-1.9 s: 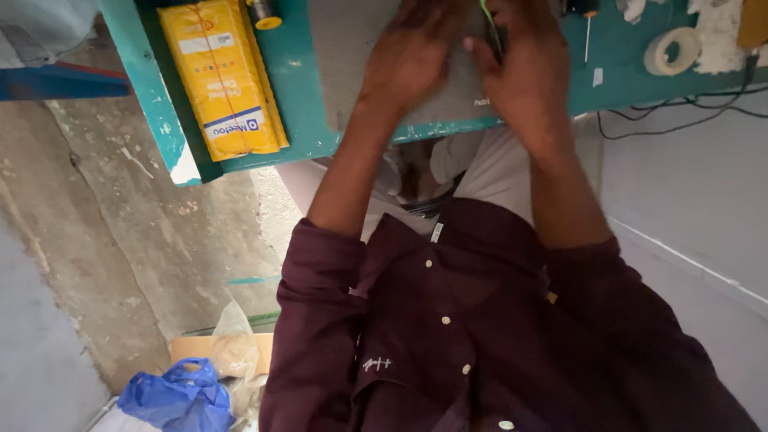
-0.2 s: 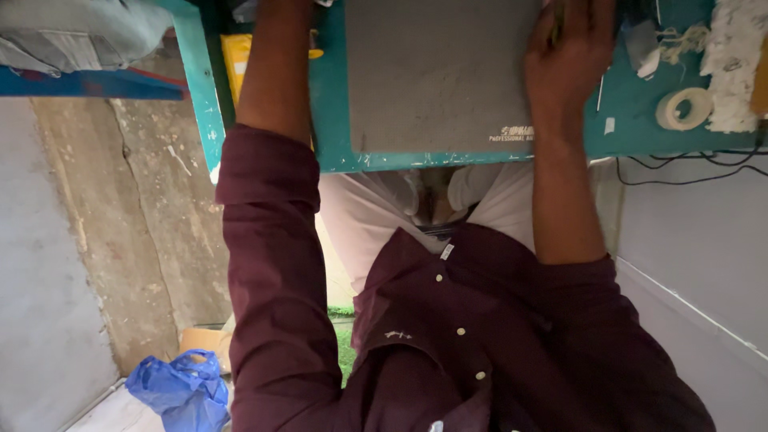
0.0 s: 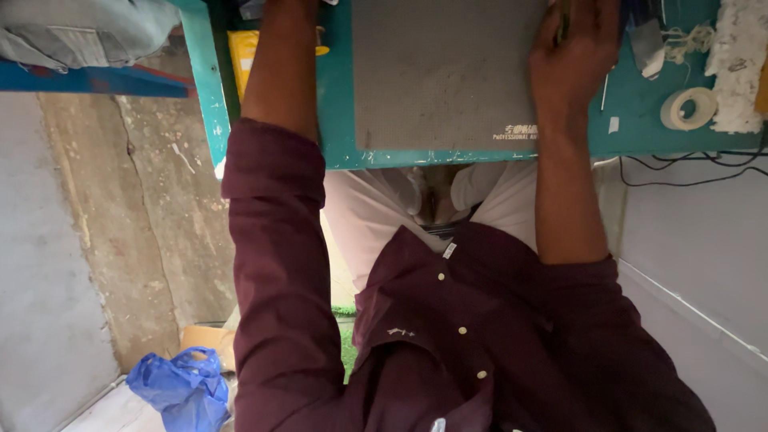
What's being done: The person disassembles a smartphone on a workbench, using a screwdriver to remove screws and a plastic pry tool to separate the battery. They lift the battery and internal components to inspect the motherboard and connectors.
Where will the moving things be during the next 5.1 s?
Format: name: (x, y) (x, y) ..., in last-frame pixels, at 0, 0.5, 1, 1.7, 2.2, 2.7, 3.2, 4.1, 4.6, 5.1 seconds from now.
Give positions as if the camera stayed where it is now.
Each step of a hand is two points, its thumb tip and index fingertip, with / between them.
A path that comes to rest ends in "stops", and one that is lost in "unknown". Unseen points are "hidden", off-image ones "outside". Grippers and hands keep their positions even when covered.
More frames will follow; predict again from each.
green-handled pry tool: (562, 22) (561, 31) (530, 41) stops
right hand: (559, 13)/outside (562, 22)/outside (449, 96)/(462, 50) (452, 241)/(452, 200) (469, 87)/(475, 49) (454, 85)/(471, 51) (458, 83)/(468, 60) (458, 85)/(472, 62) stops

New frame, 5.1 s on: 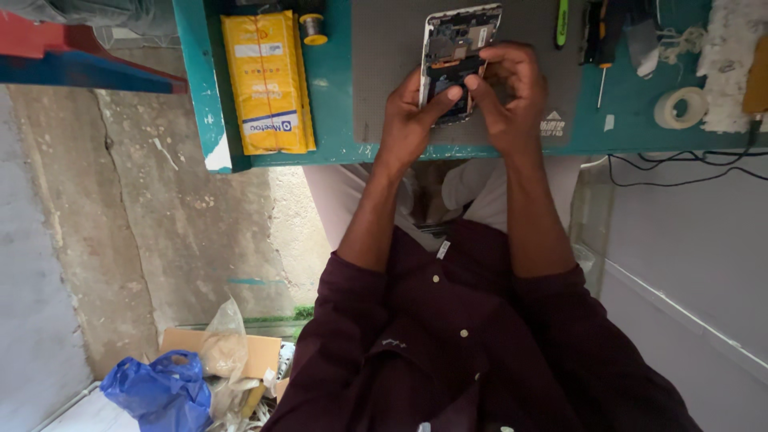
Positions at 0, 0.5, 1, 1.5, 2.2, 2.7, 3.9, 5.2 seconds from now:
left hand: (457, 91)/(456, 67) (456, 91)/(457, 68) (457, 89)/(456, 66) (459, 90)/(456, 64) (458, 90)/(457, 66) (457, 86)/(456, 59) (451, 77)/(450, 51) (453, 84)/(455, 58)
right hand: (469, 77)/(485, 56) (468, 79)/(486, 57) (467, 76)/(485, 52) (478, 61)/(502, 37) (482, 61)/(487, 42) (482, 56)/(486, 39) (486, 29)/(479, 16) (479, 50)/(468, 40)

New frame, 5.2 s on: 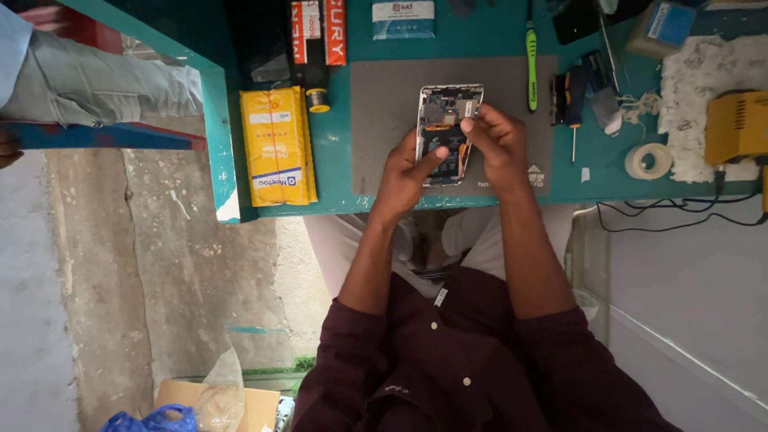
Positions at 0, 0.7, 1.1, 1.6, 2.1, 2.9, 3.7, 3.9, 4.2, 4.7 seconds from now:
right hand: (465, 122)/(455, 114) (468, 124)/(458, 116) (465, 124)/(457, 110) outside outside (457, 343)/(484, 314) (440, 246)/(435, 245) (439, 247)/(435, 246) (435, 257)/(436, 253) (435, 251)/(431, 246)

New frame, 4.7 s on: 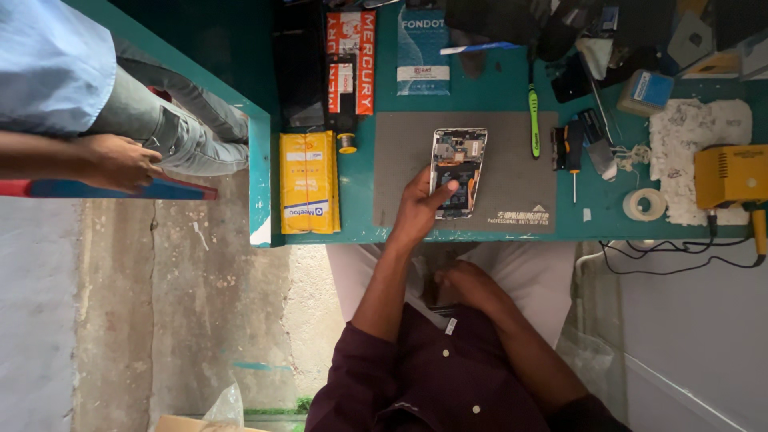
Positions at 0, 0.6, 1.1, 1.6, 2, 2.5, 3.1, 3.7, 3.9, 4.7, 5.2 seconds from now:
right hand: (445, 286)/(441, 281) (444, 289)/(439, 284) (445, 287)/(438, 285) (445, 288)/(437, 281) (443, 285)/(438, 284) (449, 298)/(441, 299) (443, 305)/(436, 304) (446, 312)/(434, 309) (444, 310)/(434, 308) (436, 306)/(432, 303) (438, 307)/(437, 308)

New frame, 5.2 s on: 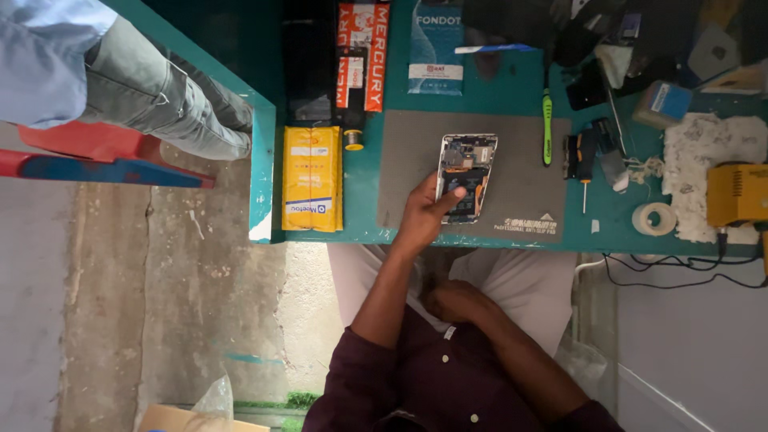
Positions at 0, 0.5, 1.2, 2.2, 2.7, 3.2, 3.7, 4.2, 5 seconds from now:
right hand: (438, 310)/(437, 310) (435, 311)/(435, 308) (441, 311)/(439, 309) (430, 308)/(425, 299) (424, 303)/(420, 295) (423, 294)/(420, 288) (423, 289)/(420, 285) (431, 295)/(425, 290) (459, 317)/(445, 313)

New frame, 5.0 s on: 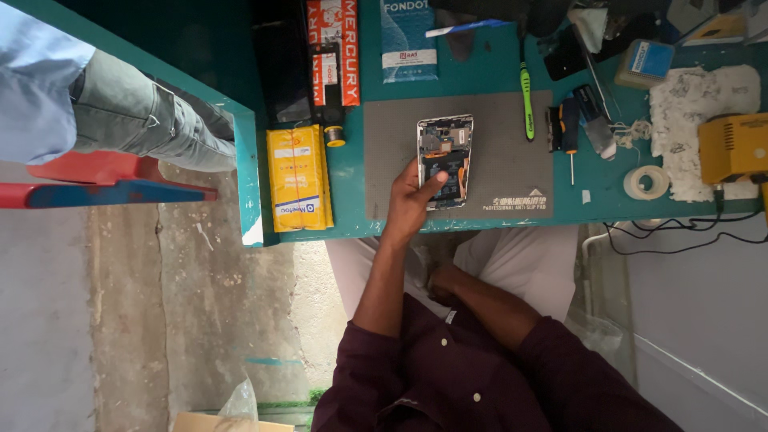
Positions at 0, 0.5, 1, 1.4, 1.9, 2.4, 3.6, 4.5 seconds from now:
right hand: (448, 300)/(435, 297) (451, 298)/(435, 293) (450, 294)/(432, 289) (447, 293)/(430, 290) (421, 278)/(412, 271) (434, 268)/(437, 258) (469, 230)/(466, 229) (464, 237)/(482, 204)

